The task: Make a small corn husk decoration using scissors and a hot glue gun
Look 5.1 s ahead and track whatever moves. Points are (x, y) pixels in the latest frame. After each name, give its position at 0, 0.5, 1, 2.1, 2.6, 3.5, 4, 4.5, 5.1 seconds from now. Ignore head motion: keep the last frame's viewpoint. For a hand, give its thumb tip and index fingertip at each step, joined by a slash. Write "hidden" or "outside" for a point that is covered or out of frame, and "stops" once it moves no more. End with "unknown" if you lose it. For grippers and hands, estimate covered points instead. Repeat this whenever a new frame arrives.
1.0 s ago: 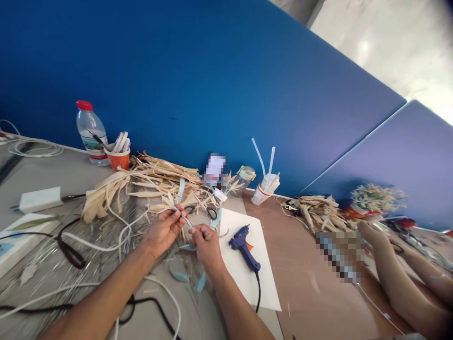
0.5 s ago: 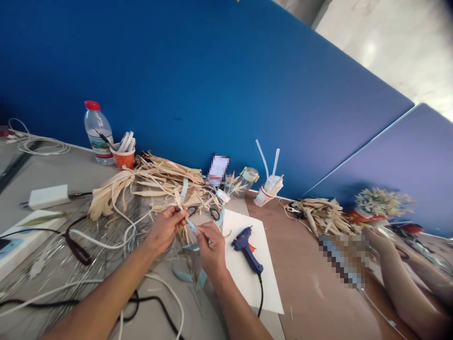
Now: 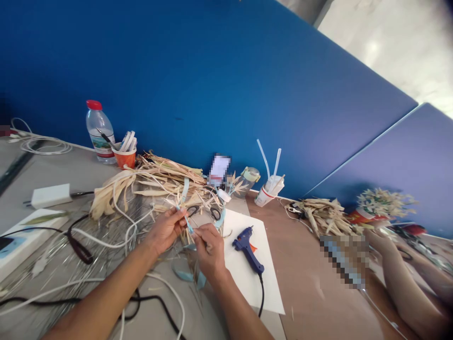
small corn husk flower on a stem: (179, 207) (179, 207) (181, 207) (192, 208) (189, 209) (185, 207) (198, 204) (196, 201) (193, 201)
left hand: (188, 210)/(183, 213) (189, 210)/(181, 213) (190, 210)/(180, 216) (197, 218)/(197, 215) (194, 218)/(191, 217) (196, 220)/(196, 218) (200, 219)/(201, 219) (203, 226)/(201, 226) (200, 220)/(198, 223)
right hand: (196, 235)/(188, 233) (195, 235)/(187, 238) (190, 238)/(183, 242) (198, 234)/(198, 237) (197, 231)/(197, 236) (197, 231)/(192, 236) (201, 229)/(195, 234) (199, 228)/(196, 234) (197, 230)/(192, 235)

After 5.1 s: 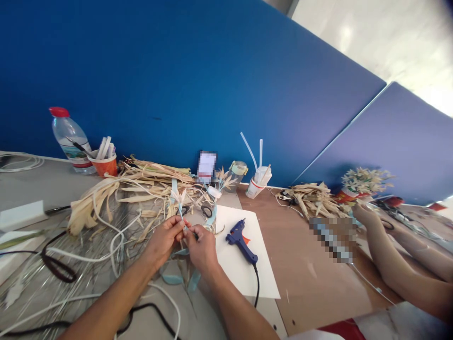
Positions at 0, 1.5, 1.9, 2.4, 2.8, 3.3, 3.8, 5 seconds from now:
small corn husk flower on a stem: (180, 203) (173, 210) (170, 211) (170, 210) (165, 209) (168, 211) (171, 213) (167, 211)
light blue ribbon strip: (195, 278) (197, 276) (197, 273) (198, 274) (195, 266) (193, 273) (194, 274) (195, 271)
left hand: (188, 221)/(187, 224) (187, 221)/(186, 219) (180, 219)/(178, 216) (184, 219)/(182, 217) (182, 216)/(181, 216) (186, 218)/(184, 218) (186, 221)/(186, 221) (182, 218)/(181, 216)
right hand: (187, 232)/(182, 237) (194, 230)/(191, 231) (192, 226)/(190, 232) (187, 231)/(190, 233) (199, 228)/(199, 218) (190, 230)/(190, 231) stops

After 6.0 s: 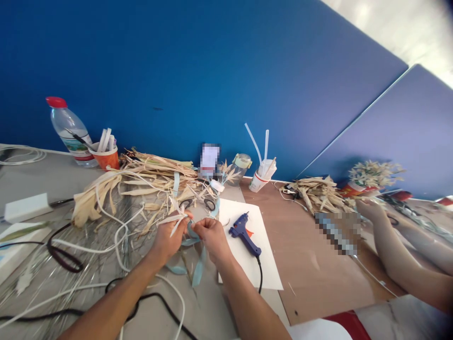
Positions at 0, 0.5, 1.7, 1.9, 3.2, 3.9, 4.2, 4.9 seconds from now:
small corn husk flower on a stem: (178, 217) (174, 205) (182, 213) (178, 211) (173, 204) (172, 205) (176, 205) (178, 207)
light blue ribbon strip: (199, 265) (203, 257) (205, 257) (202, 253) (197, 254) (192, 252) (193, 252) (189, 255)
left hand: (188, 218)/(192, 219) (189, 213)/(189, 213) (194, 221)/(195, 220) (193, 218)/(194, 217) (187, 212)/(187, 211) (185, 212)/(187, 212) (189, 214)/(190, 217) (190, 215)/(190, 219)
right hand: (193, 225)/(197, 230) (204, 214)/(201, 213) (192, 225)/(197, 230) (192, 224)/(195, 228) (183, 227)/(185, 226) (193, 224)/(196, 231) (200, 222)/(204, 232) (197, 236)/(202, 225)

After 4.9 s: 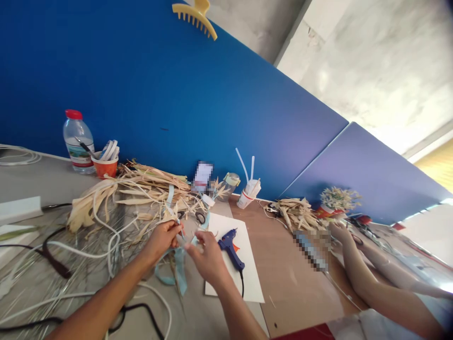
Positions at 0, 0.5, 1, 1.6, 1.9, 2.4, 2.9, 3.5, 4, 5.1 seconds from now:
small corn husk flower on a stem: (174, 217) (166, 214) (165, 214) (166, 215) (168, 215) (165, 213) (166, 212) (170, 214) (170, 214) (174, 215)
light blue ribbon strip: (180, 264) (196, 249) (199, 244) (199, 241) (198, 242) (196, 240) (186, 240) (183, 245) (185, 245) (186, 249)
left hand: (185, 226)/(183, 230) (178, 220)/(177, 220) (178, 221)/(175, 219) (177, 223)/(175, 220) (178, 224)/(176, 222) (178, 220)/(176, 220) (178, 220)/(176, 219) (183, 224)/(180, 223) (182, 225)/(180, 224) (185, 223)/(185, 225)
right hand: (190, 245)/(195, 236) (195, 232)/(196, 234) (201, 221)/(203, 224) (204, 220)/(206, 223) (202, 220)/(205, 223) (209, 219)/(211, 218) (188, 229)/(188, 222) (184, 235)/(187, 236) (185, 236)/(187, 237) (188, 234)/(187, 235)

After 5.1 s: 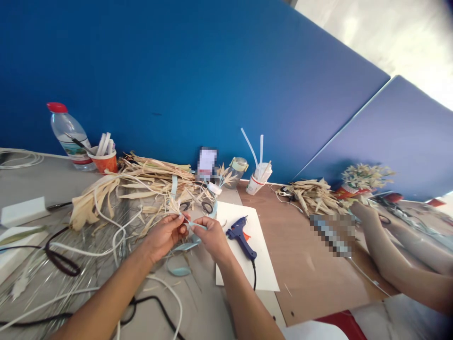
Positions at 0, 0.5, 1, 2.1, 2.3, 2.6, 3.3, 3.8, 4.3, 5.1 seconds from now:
small corn husk flower on a stem: (175, 208) (175, 207) (177, 207) (180, 205) (182, 206) (183, 204) (191, 205) (182, 206) stops
light blue ribbon strip: (191, 242) (190, 241) (182, 244) (189, 244) (187, 245) (186, 247) (189, 245) (192, 241) (203, 231) (203, 238)
left hand: (187, 216)/(189, 217) (187, 215)/(186, 217) (187, 216)/(179, 224) (191, 219)/(189, 225) (188, 217)/(186, 227) (187, 218)/(184, 227) (191, 223)/(192, 225) (188, 218)/(184, 227) (188, 218)/(184, 223) (189, 220)/(186, 221)
right hand: (192, 226)/(191, 228) (192, 227)/(193, 231) (189, 231)/(187, 235) (189, 230)/(192, 234) (188, 230)/(192, 234) (188, 231)/(189, 234) (186, 234)/(189, 236) (193, 228)/(197, 233) (213, 218)/(214, 209) (259, 241)/(261, 231)

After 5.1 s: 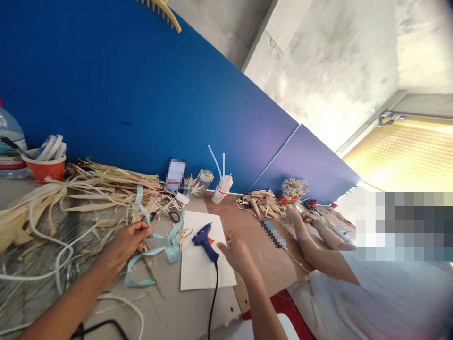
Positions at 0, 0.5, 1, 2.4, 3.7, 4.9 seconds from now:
small corn husk flower on a stem: (151, 213) (147, 215) (144, 216) stops
light blue ribbon strip: (170, 246) (167, 245) (163, 248) (152, 251) stops
blue hot glue gun: (204, 240) (206, 235) (181, 242) (172, 248) stops
right hand: (221, 243)/(223, 234) (210, 242)/(209, 237) (178, 258)/(175, 248) (171, 264)/(167, 253) stops

